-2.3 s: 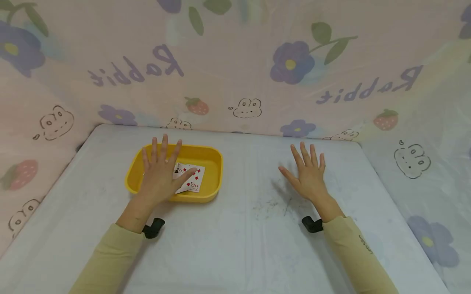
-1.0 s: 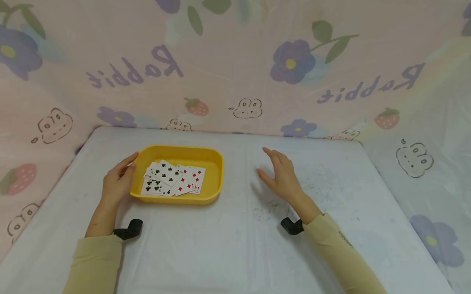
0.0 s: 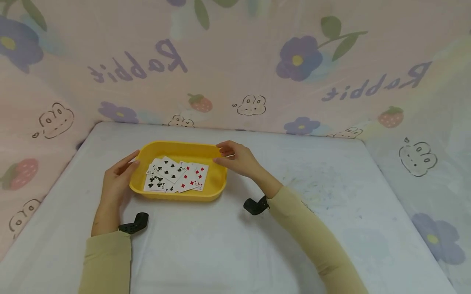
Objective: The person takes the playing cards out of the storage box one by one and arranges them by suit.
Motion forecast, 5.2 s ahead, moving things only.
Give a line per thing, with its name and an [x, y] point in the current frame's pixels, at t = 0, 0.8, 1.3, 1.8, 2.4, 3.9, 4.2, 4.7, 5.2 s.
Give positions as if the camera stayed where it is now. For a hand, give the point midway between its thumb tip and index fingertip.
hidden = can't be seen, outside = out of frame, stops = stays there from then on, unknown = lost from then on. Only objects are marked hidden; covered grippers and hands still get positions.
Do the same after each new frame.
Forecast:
five of diamonds card: [197, 176] [197, 176] [194, 177] [193, 175] [191, 165] [247, 160] stops
right hand: [217, 154] [192, 162] [188, 167] [191, 171] [199, 155] [255, 150] [254, 151] [253, 147] [228, 138]

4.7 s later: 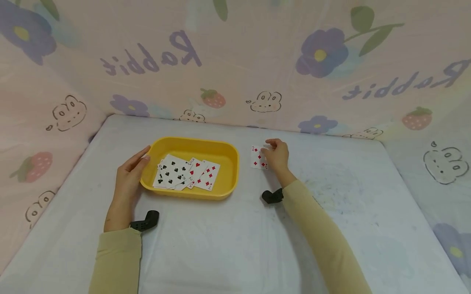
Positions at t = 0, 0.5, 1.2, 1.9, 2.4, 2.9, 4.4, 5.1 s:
eight of diamonds card: [208, 175] [208, 175] [208, 175] [207, 177] [206, 178] [208, 167] [257, 157] [264, 180]
right hand: [266, 145] [241, 137] [211, 152] [208, 168] [210, 170] [212, 155] [258, 143] [266, 167]

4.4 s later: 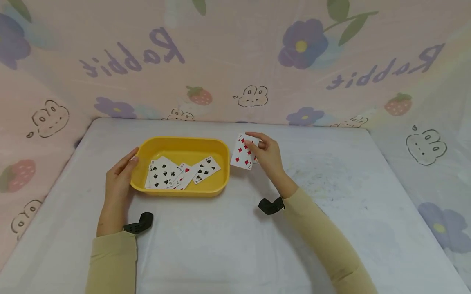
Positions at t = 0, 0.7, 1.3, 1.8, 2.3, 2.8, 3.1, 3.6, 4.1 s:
eight of diamonds card: [244, 151] [254, 174] [250, 176] stops
right hand: [247, 138] [256, 162] [253, 168] [244, 159] [208, 149] [182, 156] [182, 166] [187, 173] [196, 161]

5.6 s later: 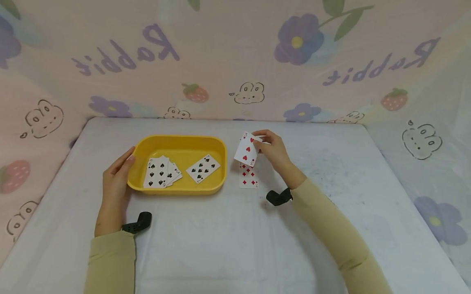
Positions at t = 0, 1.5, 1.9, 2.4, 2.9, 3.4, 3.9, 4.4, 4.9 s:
three of hearts card: [247, 149] [267, 150] stops
seven of spades card: [157, 173] [157, 173] [157, 173] [157, 173] [157, 173] [157, 173] [153, 173] [146, 170] [157, 173]
right hand: [256, 138] [272, 141] [264, 134] [225, 124] [180, 140] [164, 159] [163, 159] [160, 165] [157, 160]

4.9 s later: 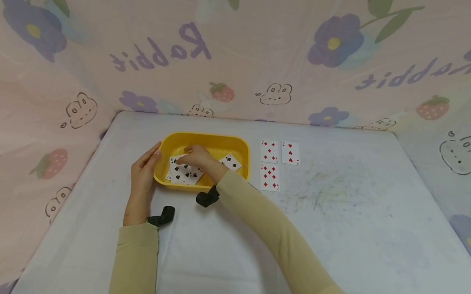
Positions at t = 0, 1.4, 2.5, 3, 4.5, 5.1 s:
four of hearts card: hidden hidden [204, 171] hidden [267, 148] [292, 169]
ten of clubs card: hidden [176, 168] [209, 167] [213, 154] [210, 172] [210, 172]
seven of spades card: [181, 169] [206, 159] [233, 172] stops
right hand: [181, 156] [177, 169] [207, 158] [214, 140] [273, 133] [295, 156]

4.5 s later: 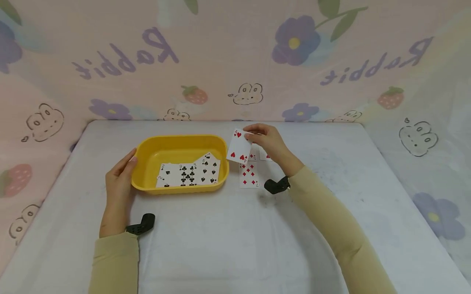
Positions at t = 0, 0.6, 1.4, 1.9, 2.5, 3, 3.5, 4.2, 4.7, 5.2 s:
four of hearts card: [240, 146] [266, 165] [272, 175] stops
ten of clubs card: [188, 174] [188, 174] [188, 174] [188, 174] [188, 174] [188, 174] [188, 174] [187, 174] [191, 172] [192, 153]
right hand: [247, 132] [270, 152] [273, 163] [272, 162] [246, 145] [209, 142] [195, 153] [187, 171] [191, 167] [194, 140]

